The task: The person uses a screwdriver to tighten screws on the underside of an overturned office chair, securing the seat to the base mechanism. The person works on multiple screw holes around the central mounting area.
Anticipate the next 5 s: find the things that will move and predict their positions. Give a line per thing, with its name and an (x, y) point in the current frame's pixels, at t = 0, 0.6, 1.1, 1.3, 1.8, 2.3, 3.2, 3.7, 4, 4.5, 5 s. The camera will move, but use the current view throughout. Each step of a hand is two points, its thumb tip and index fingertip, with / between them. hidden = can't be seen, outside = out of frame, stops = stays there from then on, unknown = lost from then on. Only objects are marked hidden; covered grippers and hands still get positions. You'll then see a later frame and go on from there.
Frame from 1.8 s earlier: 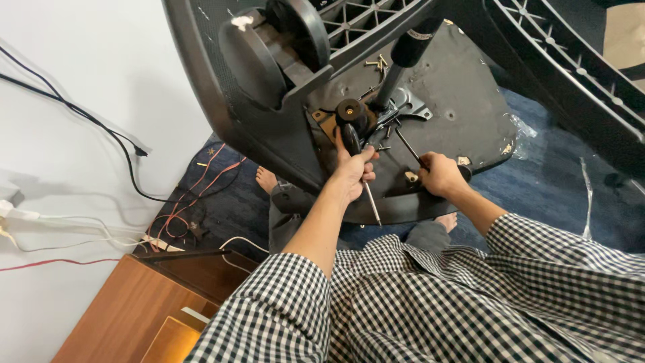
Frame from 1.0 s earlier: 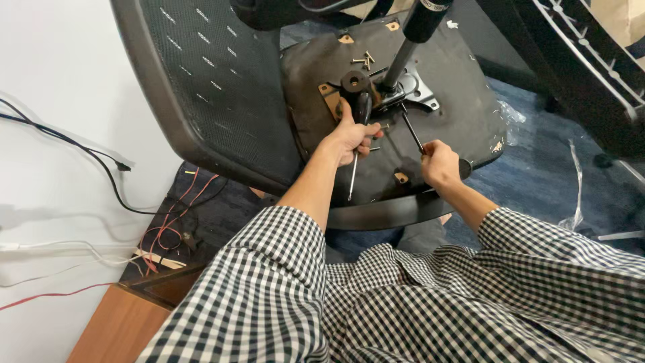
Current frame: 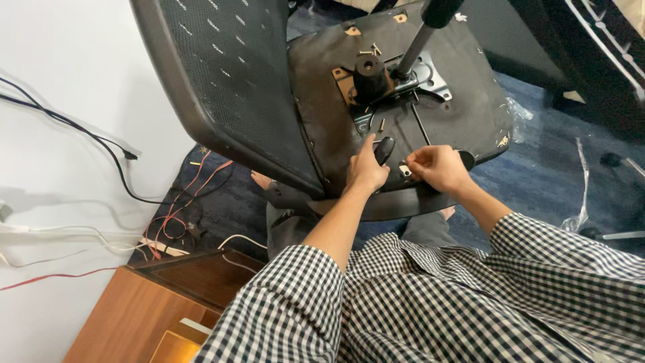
black-handled screwdriver: (380, 156) (394, 146) (404, 122) (404, 130) (448, 163) (454, 183) (452, 179) (443, 155) (442, 156) (451, 175) (446, 175)
left hand: (387, 169)/(371, 134) (402, 152)/(395, 128) (409, 131)/(405, 100) (408, 139)/(403, 111) (454, 179)/(456, 149) (414, 197)/(406, 187) (416, 197)/(407, 187) (446, 172)/(446, 142) (445, 169)/(448, 143) (451, 188)/(463, 155) (447, 191)/(453, 161)
right hand: (412, 165)/(411, 163) (419, 170)/(421, 171) (419, 172)/(417, 168) (420, 165)/(418, 165) (434, 178)/(428, 167) (440, 184)/(448, 174) (437, 181)/(443, 171) (429, 165)/(435, 155) (433, 173)/(438, 153) (442, 180)/(445, 161) (431, 182)/(439, 169)

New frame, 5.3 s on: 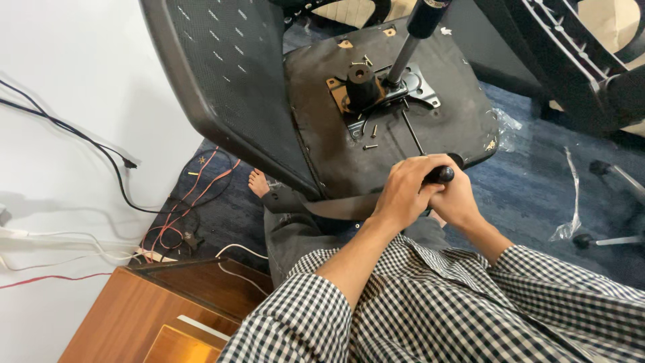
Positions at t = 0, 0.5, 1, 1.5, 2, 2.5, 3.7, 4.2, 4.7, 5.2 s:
black-handled screwdriver: (437, 175) (434, 177) (440, 154) (436, 162) (444, 178) (431, 163) (434, 154) (430, 175) (423, 177) (424, 175)
black mesh-back office chair: (389, 89) (389, 89) (389, 89) (389, 89) (389, 89) (389, 89) (389, 89) (392, 96) (396, 107) (393, 105)
left hand: (443, 187)/(447, 159) (438, 187)/(442, 161) (431, 160)/(445, 133) (435, 173)/(442, 146) (446, 193)/(453, 167) (441, 175)/(436, 149) (423, 165)/(424, 139) (387, 201)/(380, 196) (375, 212)/(370, 210) (436, 191)/(423, 159)
right hand: (426, 186)/(428, 165) (426, 187)/(428, 165) (426, 165)/(435, 137) (428, 178)/(443, 140) (426, 182)/(439, 170) (423, 172)/(428, 157) (425, 168)/(431, 157) (416, 183)/(422, 170) (408, 187)/(418, 180) (417, 181)/(424, 170)

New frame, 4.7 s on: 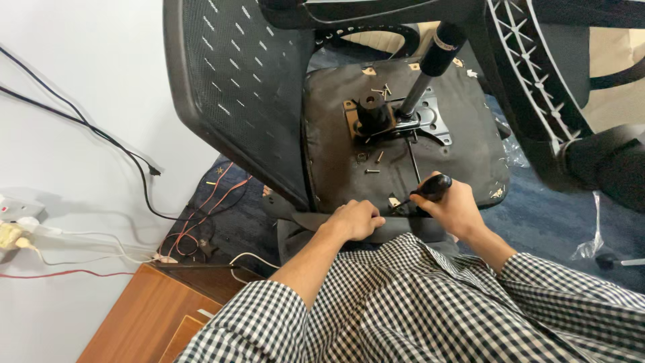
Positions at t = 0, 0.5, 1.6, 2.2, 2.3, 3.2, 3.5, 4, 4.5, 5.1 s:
black-handled screwdriver: (428, 189) (430, 187) (443, 177) (439, 184) (442, 178) (428, 175) (430, 170) (437, 190) (435, 206) (432, 192)
left hand: (381, 222)/(377, 220) (440, 202)/(428, 170) (450, 189)/(451, 165) (438, 183)/(463, 161) (443, 189)/(458, 160) (430, 177)/(444, 159) (443, 183)/(437, 159) (442, 203)/(442, 177) (434, 224)/(439, 195) (440, 211)/(429, 181)
right hand: (413, 198)/(424, 191) (423, 192)/(430, 182) (432, 190)/(437, 178) (426, 199)/(425, 183) (429, 193)/(433, 182) (422, 192)/(423, 175) (422, 182)/(442, 172) (420, 198)/(443, 189) (424, 214)/(433, 197) (422, 200)/(440, 196)

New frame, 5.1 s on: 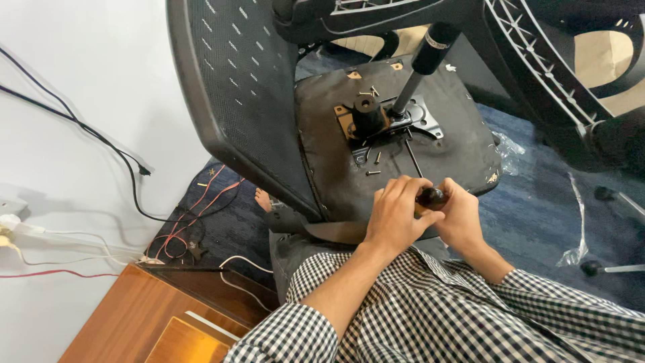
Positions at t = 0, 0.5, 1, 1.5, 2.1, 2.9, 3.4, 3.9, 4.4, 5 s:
left hand: (438, 215)/(427, 186) (437, 207)/(430, 182) (440, 201)/(434, 181) (434, 198)/(433, 178) (433, 196)/(436, 178) (431, 197)/(432, 177) (428, 198)/(431, 179) (428, 199)/(431, 177) (429, 199)/(432, 182) (435, 203)/(428, 181)
right hand: (419, 205)/(436, 201) (422, 204)/(432, 193) (421, 199)/(431, 186) (425, 203)/(426, 179) (424, 204)/(427, 179) (423, 204)/(424, 183) (420, 206)/(422, 183) (421, 200)/(421, 178) (421, 203)/(420, 184) (419, 200)/(428, 184)

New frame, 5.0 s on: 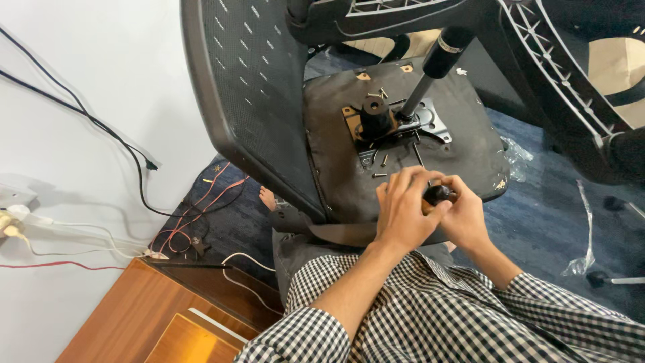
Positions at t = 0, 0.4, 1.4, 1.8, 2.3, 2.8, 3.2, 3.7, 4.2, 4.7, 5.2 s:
left hand: (443, 206)/(436, 183) (438, 200)/(440, 181) (446, 207)/(440, 178) (441, 200)/(445, 182) (439, 201)/(439, 185) (438, 203)/(439, 192) (433, 202)/(433, 179) (431, 198)/(434, 177) (438, 202)/(427, 166) (441, 205)/(438, 178) (442, 201)/(439, 175)

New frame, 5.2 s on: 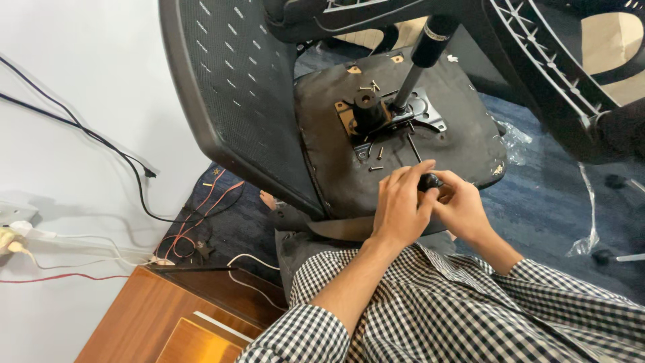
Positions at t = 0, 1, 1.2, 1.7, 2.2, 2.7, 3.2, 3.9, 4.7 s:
left hand: (437, 192)/(433, 166) (436, 196)/(426, 174) (431, 190)/(432, 171) (428, 187)/(431, 169) (433, 191)/(425, 169) (432, 189)/(419, 174) (431, 189)/(421, 171) (430, 184)/(418, 168) (426, 184)/(420, 165)

